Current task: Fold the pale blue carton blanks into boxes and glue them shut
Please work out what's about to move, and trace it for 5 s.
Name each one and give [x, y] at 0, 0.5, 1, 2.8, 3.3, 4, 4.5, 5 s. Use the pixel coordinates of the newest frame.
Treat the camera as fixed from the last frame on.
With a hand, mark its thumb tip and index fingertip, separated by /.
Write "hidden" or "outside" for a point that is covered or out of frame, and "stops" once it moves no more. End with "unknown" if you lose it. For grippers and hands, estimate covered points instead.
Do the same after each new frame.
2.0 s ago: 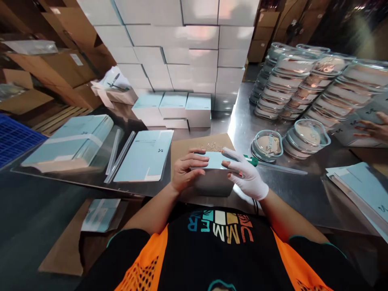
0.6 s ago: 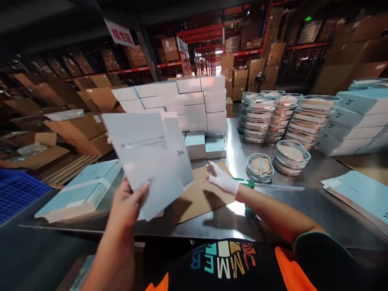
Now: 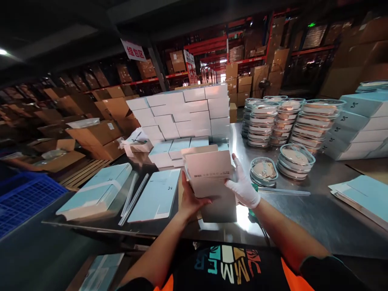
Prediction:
pale blue carton: [210, 183] [205, 183] [202, 195] [215, 199] [219, 197] [220, 195] [210, 164] [235, 200]
green hot glue gun: [254, 194] [254, 194] [241, 188] [250, 191] [250, 191] [250, 191] [250, 191] hidden
clear plastic product case: [264, 172] [264, 172] [264, 172] [264, 172] [264, 172] [264, 172] [265, 166] [237, 190]
right hand: [220, 183]/[223, 157] [220, 176]/[215, 169] [238, 192]/[243, 184] [249, 175]/[243, 173] [230, 195]/[231, 177] [224, 206]/[220, 171] [274, 166]/[271, 168] [254, 169]/[251, 162]

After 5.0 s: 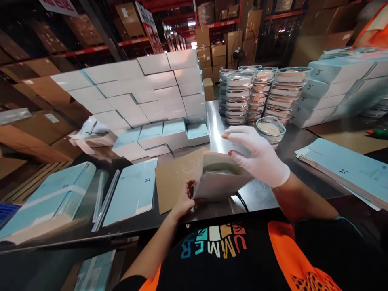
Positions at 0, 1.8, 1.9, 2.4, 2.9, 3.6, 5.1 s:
pale blue carton: [218, 178] [184, 174] [189, 175] [195, 177] [193, 178] [192, 180] [199, 123]
green hot glue gun: hidden [226, 166] [218, 171] [224, 168] [228, 167] [224, 165] [224, 165]
left hand: [203, 198]/[193, 180] [176, 173]/[175, 164] [182, 175]/[180, 166] [190, 178]/[185, 169] [179, 175]/[180, 168] [187, 181]/[184, 170] [133, 183]/[116, 190]
right hand: [231, 146]/[228, 138] [215, 177]/[216, 176] [212, 179]/[215, 179] unknown

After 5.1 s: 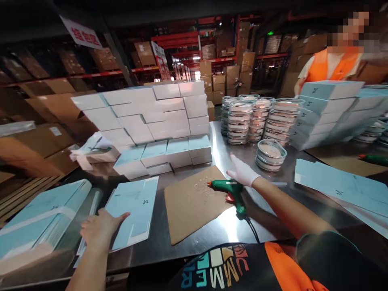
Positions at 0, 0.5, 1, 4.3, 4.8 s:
pale blue carton: [132, 212] [184, 181] [214, 195] [218, 228] hidden
right hand: [227, 171]/[228, 154] [211, 179]/[206, 162] [235, 190]/[216, 167] [201, 211]/[194, 193] [268, 149]/[269, 151]

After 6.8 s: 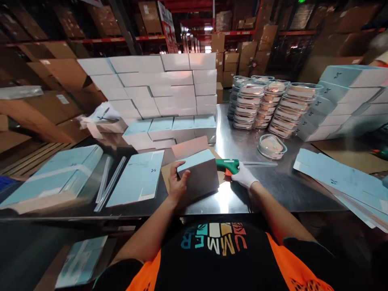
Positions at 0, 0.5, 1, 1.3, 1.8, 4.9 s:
pale blue carton: [197, 172] [197, 173] [201, 171] [198, 171] [201, 168] [121, 113]
pale blue carton: [139, 177] [139, 177] [139, 177] [139, 177] [139, 177] [114, 142]
green hot glue gun: [229, 167] [230, 167] [231, 168] [231, 168] [231, 183] [231, 183]
left hand: [188, 172]/[184, 165] [196, 167]/[188, 162] [197, 169]/[189, 164] [191, 167]/[185, 162] [196, 170]/[191, 164] [95, 138]/[89, 140]

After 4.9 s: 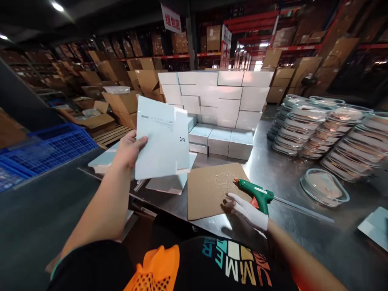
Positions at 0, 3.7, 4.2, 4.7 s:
pale blue carton: [162, 141] [222, 194] [225, 197] [228, 194]
green hot glue gun: [256, 193] [258, 195] [265, 191] [277, 183]
left hand: [152, 136]/[148, 135] [211, 181]/[206, 166] [221, 189]/[213, 171] [222, 191]/[214, 173]
right hand: [227, 202]/[223, 195] [253, 208]/[259, 196] unknown

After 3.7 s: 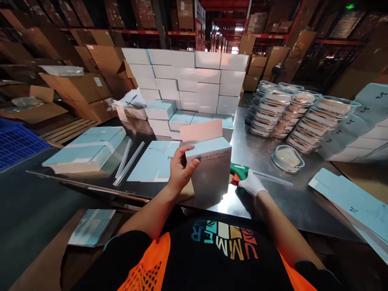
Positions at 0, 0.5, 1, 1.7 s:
pale blue carton: [209, 168] [211, 170] [213, 168] [219, 176]
green hot glue gun: [239, 171] [245, 165] [254, 155] [241, 188]
left hand: [198, 160]/[191, 148] [208, 165]/[199, 151] [209, 167]/[200, 153] [210, 170]/[205, 159]

